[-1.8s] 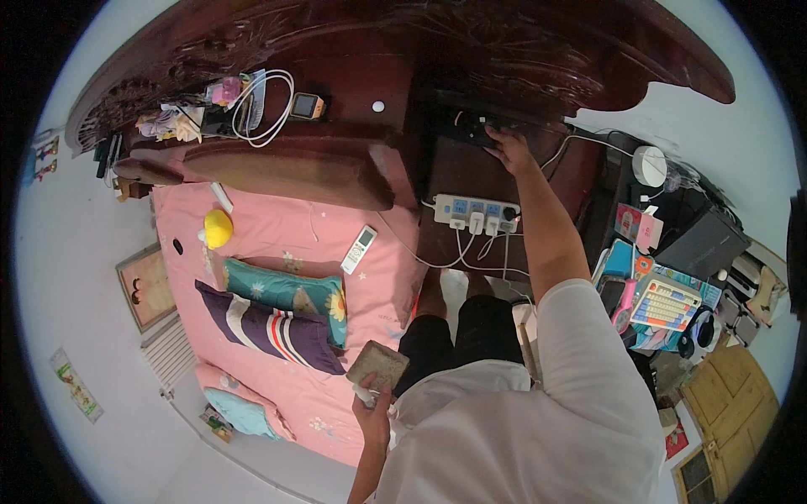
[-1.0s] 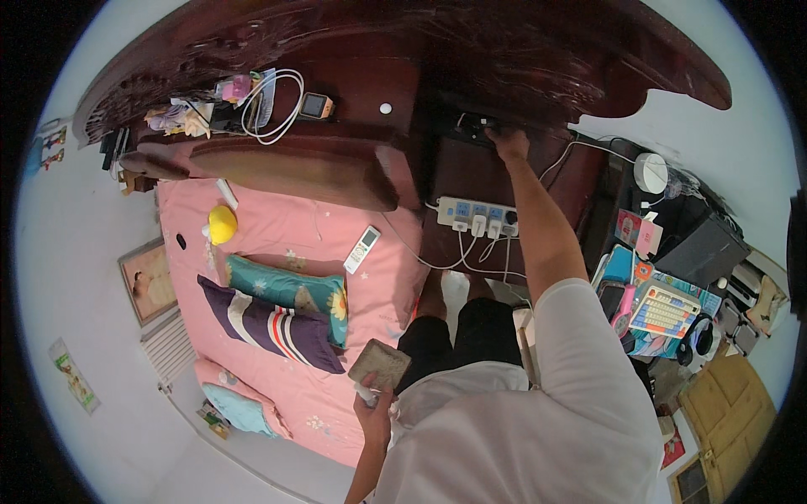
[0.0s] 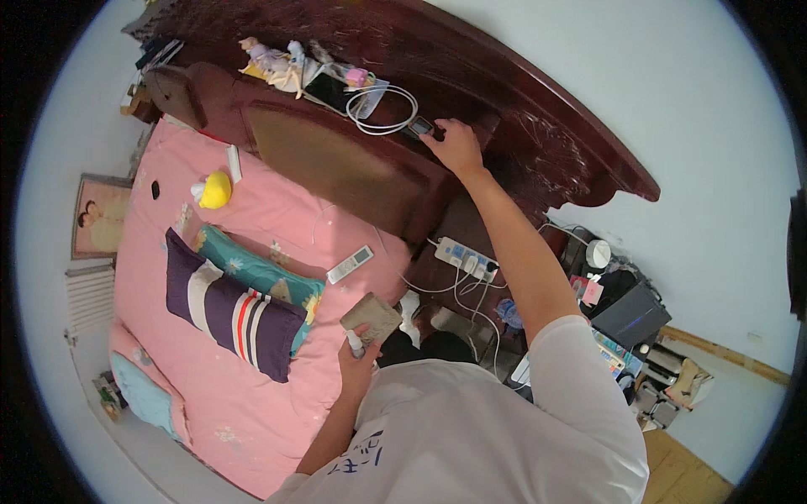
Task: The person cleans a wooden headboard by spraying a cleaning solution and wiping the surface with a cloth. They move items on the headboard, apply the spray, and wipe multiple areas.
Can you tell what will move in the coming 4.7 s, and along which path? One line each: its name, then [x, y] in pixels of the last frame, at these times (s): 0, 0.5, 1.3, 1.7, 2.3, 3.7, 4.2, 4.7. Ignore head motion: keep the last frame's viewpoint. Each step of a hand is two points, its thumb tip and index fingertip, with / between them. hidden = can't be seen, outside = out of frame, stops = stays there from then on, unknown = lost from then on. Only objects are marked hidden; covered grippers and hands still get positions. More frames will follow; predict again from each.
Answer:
folded brown cloth: [372, 318] [351, 310] [336, 308] [344, 307] [360, 307] [370, 341] [374, 337] [382, 335]
small spray bottle: [356, 343] [340, 334] [325, 332] [330, 329] [340, 328] [349, 360] [353, 356] [361, 354]
small orange and black device: [420, 127] [421, 122] [426, 124] [438, 127] [498, 186] [473, 219] [463, 217] [463, 217]
small white cap: [460, 154] [460, 154] [460, 154] [460, 154] [460, 154] [460, 154] [457, 152] [495, 220]
left hand: [378, 343]/[369, 328] [357, 332]/[351, 319] [341, 329]/[337, 317] [348, 329]/[343, 317] [359, 330]/[355, 317] [368, 363]/[364, 352] [372, 358]/[368, 347] [381, 356]/[377, 346]
right hand: [424, 136]/[437, 120] [420, 132]/[431, 113] [427, 140]/[436, 117] [434, 142]/[447, 122] [487, 198]/[494, 174] [466, 214]/[473, 207] [458, 154]/[463, 149] [494, 219]/[498, 218]

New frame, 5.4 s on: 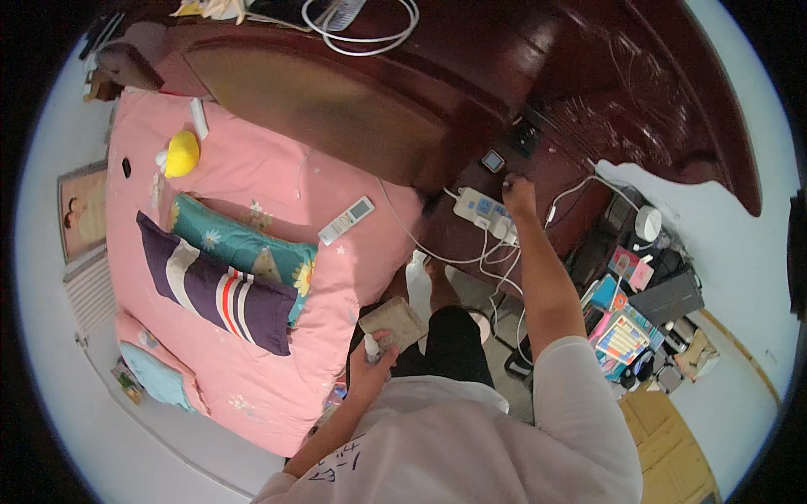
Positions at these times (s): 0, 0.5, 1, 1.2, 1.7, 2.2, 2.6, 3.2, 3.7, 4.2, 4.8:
folded brown cloth: [393, 324] [383, 298] [350, 282] [342, 280] [337, 277] [336, 274] [350, 276] [358, 285] [359, 302] [371, 301] [368, 305]
small spray bottle: [372, 348] [363, 322] [337, 308] [330, 307] [325, 304] [322, 303] [329, 301] [333, 308] [332, 322] [343, 321] [341, 325]
coiled white cable: [362, 21] [362, 21] [362, 21] [362, 21] [370, 17] [458, 53] [548, 205] [447, 298] [431, 298] [462, 305] [475, 278]
left hand: [396, 349]/[389, 334] [383, 324]/[378, 308] [357, 307]/[351, 290] [349, 306]/[346, 291] [344, 303]/[338, 288] [341, 302]/[336, 286] [351, 302]/[347, 286] [357, 311]/[352, 294] [355, 326]/[350, 311] [367, 326]/[362, 308] [365, 330]/[361, 313]
right hand: [504, 188]/[506, 177] [537, 180]/[539, 174] [445, 48]/[448, 47] [427, 7]/[446, 10] [428, 23]/[437, 23] [534, 76]/[536, 73] [589, 237]/[587, 228] [473, 308]/[473, 305] [463, 296]/[461, 295] [489, 306]/[488, 300] [500, 283]/[498, 277]

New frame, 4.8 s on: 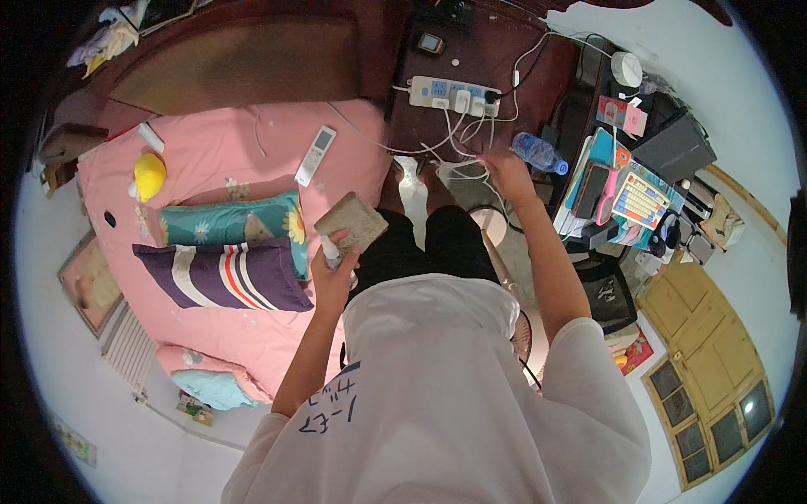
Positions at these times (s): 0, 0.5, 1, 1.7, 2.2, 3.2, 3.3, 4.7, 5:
folded brown cloth: [352, 223] [357, 225] [357, 233] [354, 209] [329, 199] [318, 204] [316, 206] [311, 213] [322, 209]
small spray bottle: [332, 252] [337, 254] [336, 261] [336, 240] [320, 233] [315, 236] [314, 237] [307, 246] [313, 242]
coiled white cable: [459, 165] [455, 161] [422, 135] [430, 137] stops
stack of phone, packets and figurine: [164, 10] [164, 10] [164, 10] [164, 10] [164, 10] [159, 3] [153, 10] outside outside
left hand: [356, 248]/[348, 233] [361, 250]/[353, 236] [360, 256]/[352, 242] [359, 235]/[352, 220] [338, 224]/[331, 211] [329, 226]/[322, 215] [328, 228]/[321, 217] [325, 234]/[318, 224] [333, 233]/[325, 220]
right hand: [486, 163]/[483, 157] [481, 170]/[481, 171] [446, 150]/[449, 153] [437, 144]/[438, 153] outside outside outside outside outside

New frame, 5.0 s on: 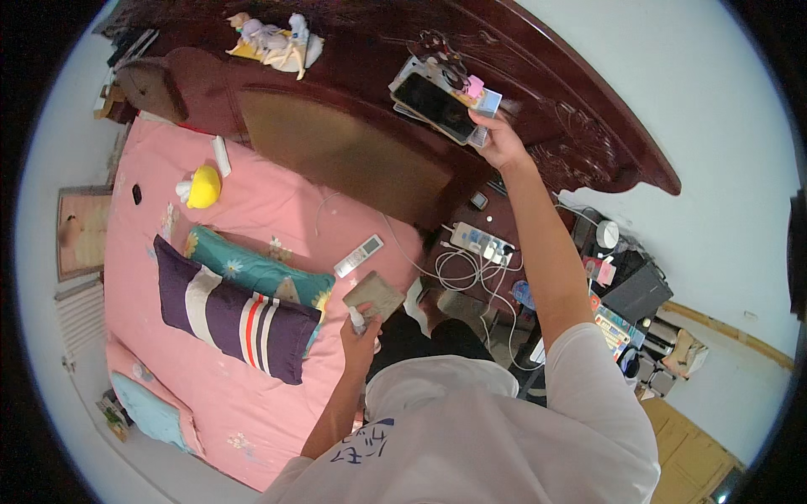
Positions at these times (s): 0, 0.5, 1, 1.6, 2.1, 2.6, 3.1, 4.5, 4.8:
folded brown cloth: [373, 297] [384, 251] [433, 164] [442, 188] [447, 194] [453, 198] [469, 205] [476, 246] [481, 241]
small spray bottle: [357, 320] [362, 275] [410, 178] [413, 201] [416, 208] [421, 212] [437, 215] [451, 255] [457, 250]
stack of phone, packets and figurine: [443, 100] [517, 160] [514, 252] [501, 281] [504, 280] [506, 281] [520, 284] [562, 244] [561, 252]
left hand: [378, 318]/[371, 307] [384, 274]/[376, 260] [436, 183]/[428, 170] [441, 205]/[431, 191] [443, 211]/[434, 197] [449, 214]/[439, 200] [464, 219]/[455, 205] [472, 262]/[464, 248] [478, 258]/[470, 245]
right hand: [472, 112]/[475, 100] [534, 173]/[529, 161] [524, 256]/[520, 237] [508, 283]/[503, 261] [511, 284]/[507, 259] [512, 286]/[508, 261] [522, 295]/[518, 267] [560, 255]/[559, 243] [561, 264]/[561, 251]

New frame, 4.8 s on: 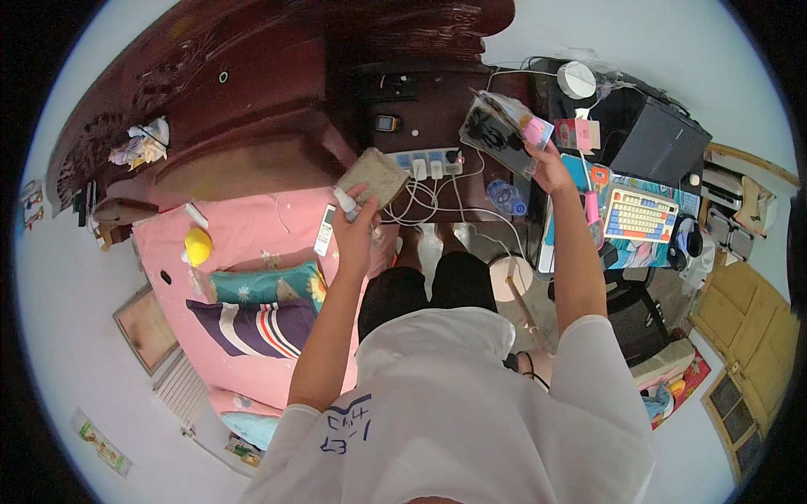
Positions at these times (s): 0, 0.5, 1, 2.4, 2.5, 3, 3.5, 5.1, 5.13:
folded brown cloth: [373, 178] [368, 200] [373, 206] [387, 199] [386, 199] [394, 194] [401, 196] [405, 203] [406, 204]
small spray bottle: [347, 204] [346, 226] [351, 233] [364, 227] [362, 227] [369, 222] [374, 224] stops
stack of phone, packets and figurine: [503, 132] [472, 106] [457, 102] [454, 104] [456, 104] [498, 115] [517, 141] [507, 144] [507, 143]
left hand: [373, 199]/[366, 188] [370, 218]/[360, 207] [374, 225]/[365, 215] [386, 218]/[380, 209] [386, 219]/[379, 210] [394, 215]/[386, 205] [399, 217]/[392, 208] [403, 225]/[398, 214] [403, 225]/[398, 214]
right hand: [527, 143]/[525, 127] [496, 109]/[493, 94] [477, 101]/[475, 91] [470, 104]/[469, 94] [472, 103]/[471, 93] [522, 123]/[519, 111] [539, 155]/[539, 142] [523, 154]/[526, 144] [522, 154]/[526, 143]

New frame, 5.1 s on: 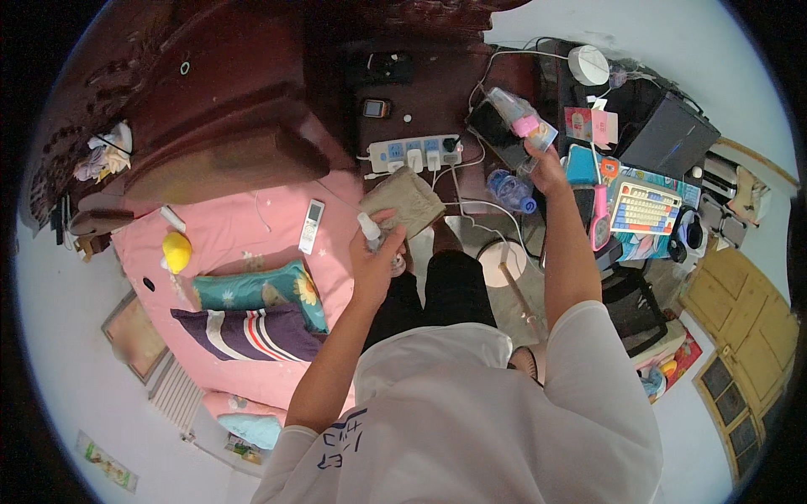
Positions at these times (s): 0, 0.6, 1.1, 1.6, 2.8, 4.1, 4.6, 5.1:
folded brown cloth: [403, 203] [412, 208] [413, 206] [420, 209] [416, 212] [379, 256] [371, 250] [321, 249]
small spray bottle: [372, 232] [380, 233] [383, 231] [388, 233] [384, 241] [358, 289] [351, 282] [313, 278]
stack of phone, packets and figurine: [509, 129] [514, 121] [513, 118] [490, 119] [482, 117] [492, 106] [496, 107] [435, 152]
left hand: [402, 228]/[395, 214] [408, 231]/[401, 218] [412, 230]/[407, 218] [418, 231]/[412, 220] [413, 239]/[405, 224] [382, 280]/[373, 267] [374, 274]/[366, 260] [326, 269]/[323, 257]
right hand: [527, 141]/[530, 129] [528, 138]/[534, 126] [527, 135]/[532, 122] [508, 130]/[508, 120] [511, 135]/[512, 142] [446, 121]/[450, 108] [450, 112]/[454, 104] [346, 78]/[349, 84]

